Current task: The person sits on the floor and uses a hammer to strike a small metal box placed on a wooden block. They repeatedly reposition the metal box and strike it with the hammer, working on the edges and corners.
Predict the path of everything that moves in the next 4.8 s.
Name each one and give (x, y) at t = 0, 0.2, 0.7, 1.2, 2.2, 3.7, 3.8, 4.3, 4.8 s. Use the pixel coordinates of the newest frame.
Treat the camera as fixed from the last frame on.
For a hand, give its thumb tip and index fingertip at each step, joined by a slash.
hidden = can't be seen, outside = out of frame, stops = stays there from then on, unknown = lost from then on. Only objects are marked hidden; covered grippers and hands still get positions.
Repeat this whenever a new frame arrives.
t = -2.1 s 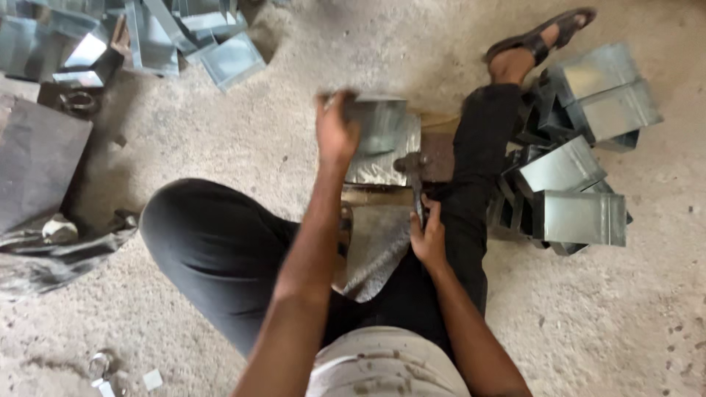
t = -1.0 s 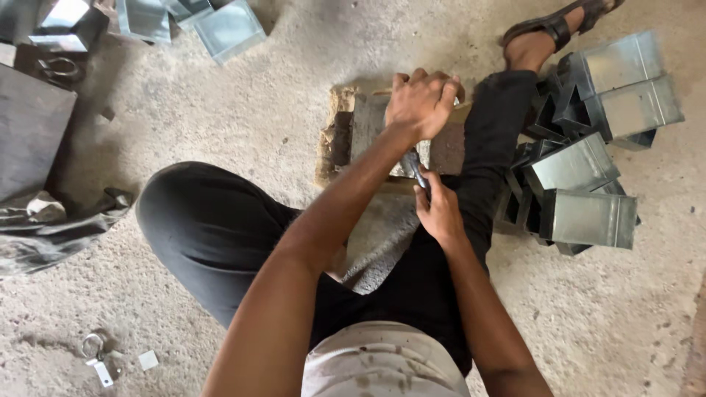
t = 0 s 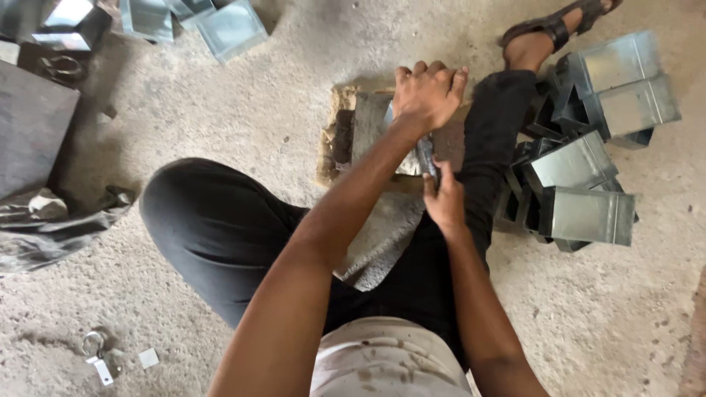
ball-peen hammer: (428, 160) (435, 157) (435, 184) (464, 156) (448, 189) (450, 194) (450, 194) (448, 180) (439, 227)
small sheet-metal box: (419, 108) (421, 104) (373, 128) (389, 138) (402, 132) hidden hidden hidden hidden
small sheet-metal box: (590, 216) (590, 216) (590, 216) (590, 216) (590, 216) (622, 221) (600, 204) (390, 127) (385, 169)
left hand: (464, 73)/(452, 78) (467, 95)/(456, 80) (341, 112)/(335, 108) (358, 131)/(362, 114) (389, 117)/(370, 118) (372, 75)/(377, 73) (386, 82)/(395, 83) (379, 121)/(369, 104) (383, 131)/(396, 115)
right hand: (427, 172)/(435, 160) (433, 168)/(443, 157) (427, 202)/(440, 190) (453, 177)/(464, 167) (433, 203)/(451, 188) (554, 217)/(562, 214) (554, 205)/(561, 206) (439, 194)/(465, 163) (432, 220)/(437, 211)

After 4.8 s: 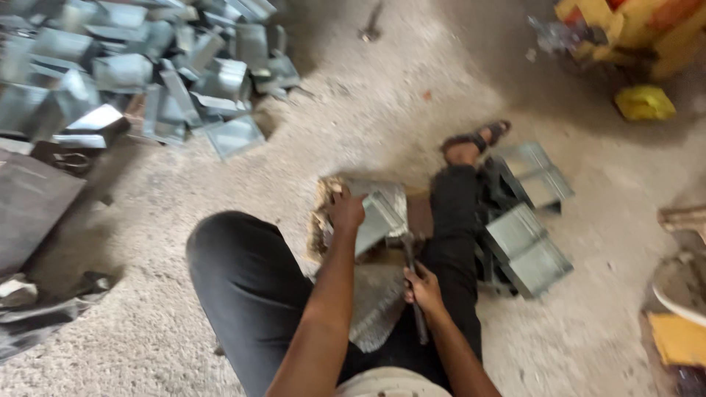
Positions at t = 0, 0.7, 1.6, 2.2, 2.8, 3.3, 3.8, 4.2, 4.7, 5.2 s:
ball-peen hammer: (413, 276) (405, 215) (426, 202) (440, 169) (388, 177) (442, 166) (432, 225) (423, 233) (482, 200) (417, 241)
small sheet-metal box: (370, 223) (363, 214) (375, 183) (392, 175) (388, 173) (369, 185) (379, 184) (377, 173) (378, 173) (373, 180)
left hand: (356, 205)/(364, 194) (363, 207)/(374, 195) (382, 189)/(380, 187) (378, 196)/(366, 175) (384, 196)/(371, 174) (392, 190)/(392, 184) (381, 197)/(385, 184) (387, 202)/(378, 206) (385, 190)/(375, 201) (387, 175)/(377, 199)
right hand: (406, 271)/(408, 264) (400, 226)/(411, 203) (421, 207)/(432, 185) (431, 208)/(450, 182) (397, 200)/(400, 181) (438, 195)/(452, 182) (428, 233)/(433, 222) (419, 243)/(423, 233) (469, 227)/(489, 217) (418, 257)/(423, 247)

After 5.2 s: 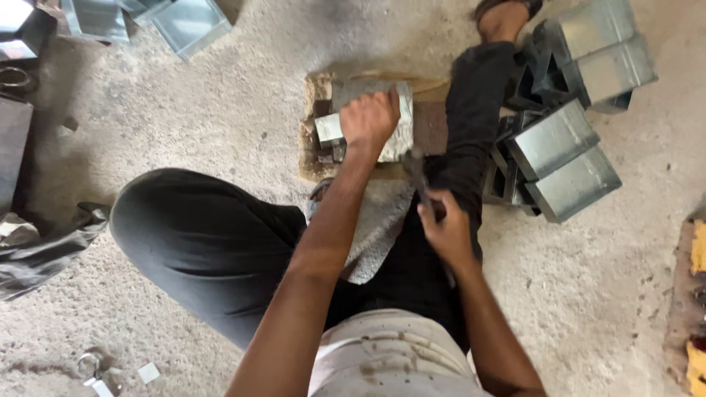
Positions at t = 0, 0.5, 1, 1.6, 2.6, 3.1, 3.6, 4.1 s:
ball-peen hammer: (422, 185) (552, 185) (412, 167) (420, 164) (445, 161) (416, 170) (477, 108) (446, 149)
small sheet-metal box: (351, 126) (411, 97) (407, 93) (325, 102) (353, 146) (361, 136) (353, 115) (401, 99)
left hand: (393, 87)/(379, 121) (366, 96)/(381, 106) (359, 88)/(375, 111) (374, 113)/(354, 100) (372, 130)/(382, 104) (381, 105)/(384, 98) (388, 103)/(385, 100) (376, 114)/(366, 85)
right hand: (422, 205)/(431, 191) (498, 226)/(538, 220) (412, 195)/(420, 174) (414, 185)/(422, 167) (433, 178)/(446, 165) (412, 185)/(422, 169) (460, 138)/(480, 128) (437, 188)/(452, 152)

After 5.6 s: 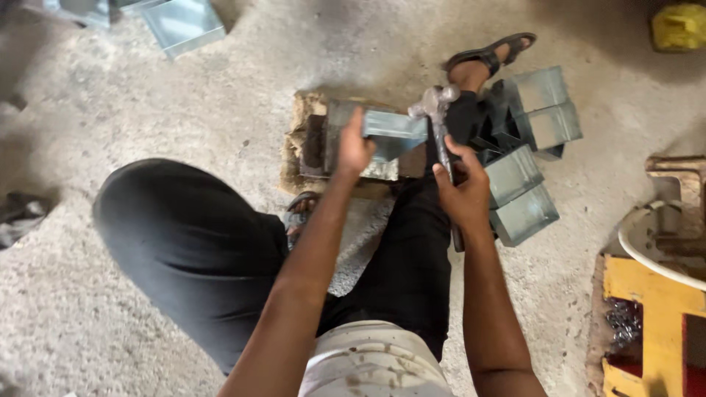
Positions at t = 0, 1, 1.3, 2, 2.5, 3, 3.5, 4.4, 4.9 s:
ball-peen hammer: (441, 143) (429, 148) (401, 164) (401, 161) (396, 170) (423, 146) (400, 168) (394, 188) (411, 198)
small sheet-metal box: (394, 132) (350, 148) (340, 156) (341, 156) (344, 150) (349, 142) (342, 143) hidden hidden
small sheet-metal box: (512, 175) (512, 175) (512, 175) (512, 175) (512, 175) (512, 175) (512, 175) (512, 175) (487, 166)
left hand: (366, 141)/(358, 107) (324, 131)/(324, 104) (323, 139)/(318, 108) (323, 139)/(317, 110) (325, 138)/(313, 122) (331, 125)/(322, 87) (324, 125)/(312, 116) (321, 91)/(292, 66) (346, 114)/(344, 109)
right hand: (434, 164)/(445, 137) (432, 171)/(440, 149) (403, 185)/(410, 169) (400, 175)/(409, 162) (395, 188)/(404, 174) (420, 169)/(432, 162) (396, 182)/(411, 170) (408, 208)/(410, 195) (465, 174)/(467, 165)

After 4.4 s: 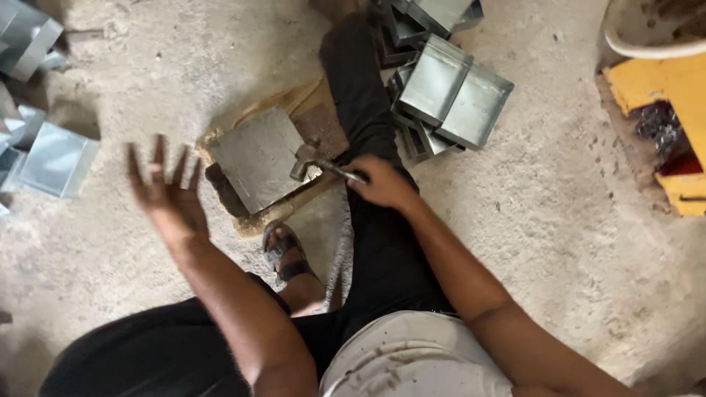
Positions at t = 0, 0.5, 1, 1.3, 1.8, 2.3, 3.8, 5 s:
ball-peen hammer: (331, 168) (353, 166) (332, 143) (366, 184) (297, 130) (337, 165) (245, 133) (299, 107)
small sheet-metal box: (434, 79) (402, 90) (251, 146) (268, 164) (264, 157) (237, 143) (272, 118) (254, 123)
left hand: (153, 161)/(125, 145) (222, 144)/(224, 134) (233, 160)/(205, 144) (236, 157)/(247, 122) (247, 138)/(265, 114) (255, 124)/(254, 106) (266, 133)/(238, 119) (238, 145)/(218, 116)
right hand: (348, 183)/(344, 169) (388, 109)/(384, 100) (338, 161)/(336, 133) (349, 187)/(348, 169) (292, 136)/(289, 114) (327, 178)/(328, 148) (243, 168)/(223, 138) (296, 133)/(287, 103)

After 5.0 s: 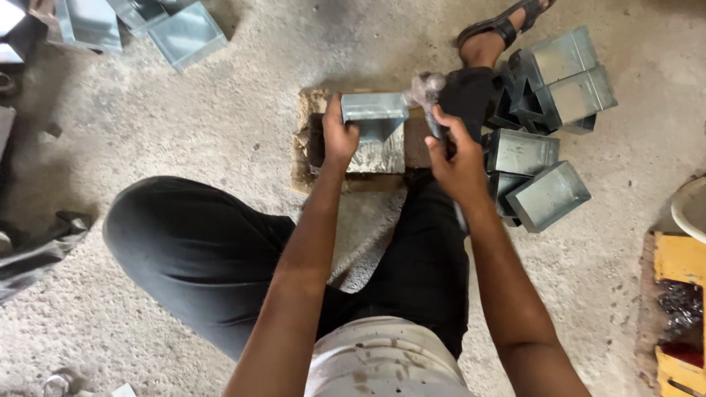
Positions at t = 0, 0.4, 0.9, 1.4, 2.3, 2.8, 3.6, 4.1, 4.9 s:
ball-peen hammer: (436, 121) (412, 167) (410, 175) (414, 174) (414, 166) (406, 151) (521, 117) (446, 129) (415, 185)
small sheet-metal box: (374, 115) (372, 117) (353, 132) (355, 129) (362, 154) (357, 157) (359, 135) (354, 136) (356, 123)
left hand: (347, 125)/(347, 94) (346, 124)/(343, 93) (330, 124)/(310, 84) (338, 115)/(317, 90) (355, 141)/(373, 119) (351, 133)/(371, 114) (382, 129)/(377, 117) (376, 124)/(376, 116) (385, 125)/(373, 112)
right hand: (428, 139)/(437, 112) (407, 175)/(414, 155) (408, 184)/(415, 165) (409, 182)/(417, 164) (410, 166)/(418, 152) (403, 159)/(407, 139) (495, 149)/(530, 138) (440, 150)/(451, 125) (404, 191)/(421, 173)

